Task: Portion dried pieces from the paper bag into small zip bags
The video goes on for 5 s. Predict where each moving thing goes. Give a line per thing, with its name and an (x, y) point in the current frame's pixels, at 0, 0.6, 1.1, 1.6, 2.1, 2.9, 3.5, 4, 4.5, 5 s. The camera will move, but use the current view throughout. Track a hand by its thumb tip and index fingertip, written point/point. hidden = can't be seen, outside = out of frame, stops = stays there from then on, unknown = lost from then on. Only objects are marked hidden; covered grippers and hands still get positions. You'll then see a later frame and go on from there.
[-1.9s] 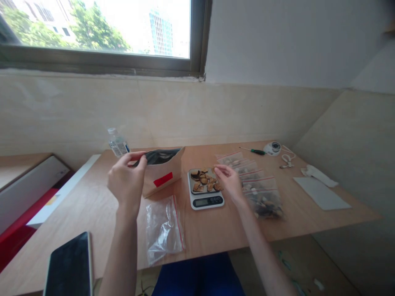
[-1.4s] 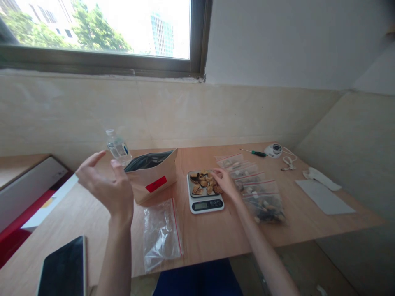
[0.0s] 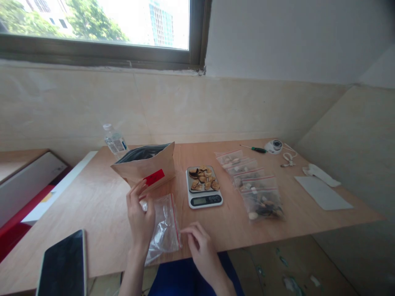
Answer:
clear zip bag with red seal: (164, 226) (164, 226) (161, 219) (159, 223) (169, 217) (171, 213) (174, 212) (180, 208) (173, 207) (172, 206)
tan dried slice: hidden hidden hidden hidden hidden (211, 182) (209, 181) (188, 189) (176, 205) (175, 205)
left hand: (150, 194)/(146, 181) (170, 224)/(174, 216) (174, 219)/(173, 219) (170, 217)/(170, 220) (152, 218)/(153, 214) (161, 210)/(164, 202) (167, 205)/(169, 208) (170, 198)/(171, 203) (162, 202)/(165, 207) (161, 203)/(163, 208)
right hand: (191, 234)/(180, 235) (221, 172)/(214, 170) (197, 216)/(188, 219) (185, 224)/(177, 226) (191, 209)/(194, 207) (211, 183)/(211, 177) (216, 180)/(213, 177) (196, 189)/(188, 182) (196, 179)/(199, 173) (203, 183)/(202, 179)

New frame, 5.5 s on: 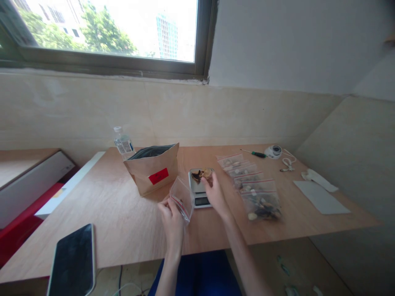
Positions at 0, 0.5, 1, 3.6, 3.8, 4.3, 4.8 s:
clear zip bag with red seal: (181, 200) (180, 201) (179, 202) (174, 204) (175, 204) (179, 206) (185, 202)
left hand: (170, 199)/(171, 203) (167, 200)/(170, 205) (167, 200)/(168, 205) (160, 202)/(162, 206) (162, 201)/(164, 207) (167, 201)/(168, 208) (172, 207)/(174, 208)
right hand: (203, 178)/(203, 174) (200, 173)/(198, 167) (206, 177)/(202, 174) (194, 177)/(192, 175) (197, 175)/(193, 174) (184, 183)/(181, 177) (194, 207)/(193, 195)

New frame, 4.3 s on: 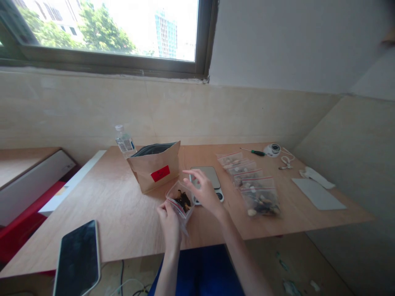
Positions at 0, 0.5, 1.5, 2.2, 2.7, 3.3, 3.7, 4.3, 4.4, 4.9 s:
clear zip bag with red seal: (181, 203) (187, 199) (196, 210) (197, 210) (195, 212) (194, 215) (196, 214) (196, 214) (198, 216) (204, 218)
left hand: (168, 198)/(170, 205) (174, 203)/(176, 204) (179, 199)/(179, 200) (177, 200)/(178, 200) (180, 205)/(180, 204) (185, 209)/(185, 209) (186, 209)/(187, 207) (182, 206)/(185, 208) (181, 206)/(185, 211) (182, 206)/(189, 207)
right hand: (186, 180)/(182, 174) (195, 203)/(194, 192) (219, 197)/(211, 199) (219, 198)/(214, 198) (208, 200)/(208, 187) (190, 204)/(189, 209) (198, 203)/(198, 209) (209, 205)/(205, 208) (214, 204)/(209, 209) (228, 207)/(223, 209)

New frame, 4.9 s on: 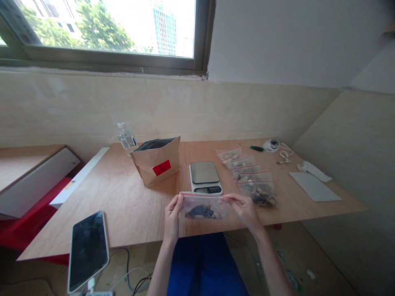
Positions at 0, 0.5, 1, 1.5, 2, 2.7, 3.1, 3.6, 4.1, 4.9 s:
brown paper bag with red label: (157, 161) (157, 161) (157, 161) (157, 161) (157, 160) (161, 163) (169, 169) stops
clear zip bag with red seal: (202, 207) (260, 203) (255, 203) (256, 202) (256, 200) (255, 201) (256, 201) (209, 189) (177, 200) (178, 198)
black smartphone: (90, 249) (90, 249) (88, 237) (82, 233) (80, 238) stops
left hand: (182, 196)/(189, 198) (119, 221)/(70, 231) (104, 221)/(67, 226) (108, 207)/(71, 208) (157, 180)/(141, 165) (159, 186)/(153, 174) (161, 190)/(151, 176) (180, 200)/(186, 206) (180, 197)/(184, 206) (182, 202)/(188, 200)
right hand: (225, 197)/(220, 200) (283, 198)/(280, 203) (272, 192)/(272, 192) (270, 188)/(268, 189) (271, 190)/(269, 189) (271, 190)/(269, 190) (275, 190)/(273, 191) (234, 187)/(229, 187) (195, 207)/(190, 207) (187, 206)/(187, 208)

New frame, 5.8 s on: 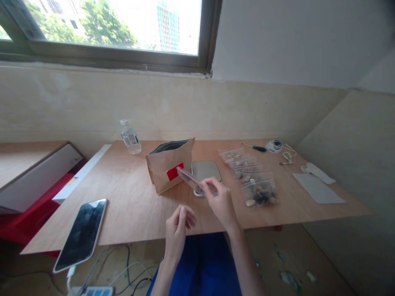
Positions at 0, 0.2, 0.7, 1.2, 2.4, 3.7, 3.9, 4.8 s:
clear zip bag with red seal: (194, 181) (177, 202) (204, 188) (183, 193) (176, 192) stops
handful of dark dried pieces: hidden hidden (202, 189) (186, 194) (182, 186) (172, 142) (172, 144) hidden
left hand: (185, 208)/(193, 219) (188, 201)/(192, 209) (184, 208)/(194, 218) (174, 193)/(181, 183) (168, 194)/(170, 184) (169, 194)/(169, 186) (169, 194)/(169, 186) (185, 201)/(174, 186)
right hand: (205, 184)/(202, 187) (192, 201)/(190, 208) (220, 175)/(218, 177) (195, 183)/(191, 180) (180, 190)/(174, 189) (167, 144)/(166, 139) (168, 147)/(163, 145) (183, 194)/(180, 193)

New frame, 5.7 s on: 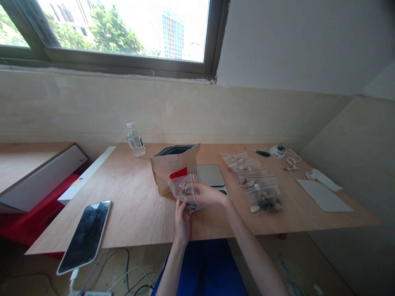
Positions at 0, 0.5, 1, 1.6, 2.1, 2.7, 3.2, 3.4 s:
clear zip bag with red seal: (186, 192) (185, 192) (183, 192) (183, 192) (183, 192) (181, 190) (193, 185) (199, 191)
handful of tan and dark dried pieces: (188, 190) (194, 188) (196, 153) (170, 150) hidden hidden hidden hidden
left hand: (186, 200)/(186, 192) (184, 200)/(183, 191) (180, 200)/(180, 191) (180, 200)/(179, 191) (180, 200)/(181, 191) (186, 207)/(179, 190) (184, 201)/(180, 191) (183, 201)/(181, 199)
right hand: (183, 200)/(181, 195) (190, 197)/(184, 189) (196, 157)/(193, 144) (178, 151)/(165, 149) (179, 149)/(172, 154) (195, 155)/(189, 156) (191, 195)/(186, 195) (188, 204)/(183, 197)

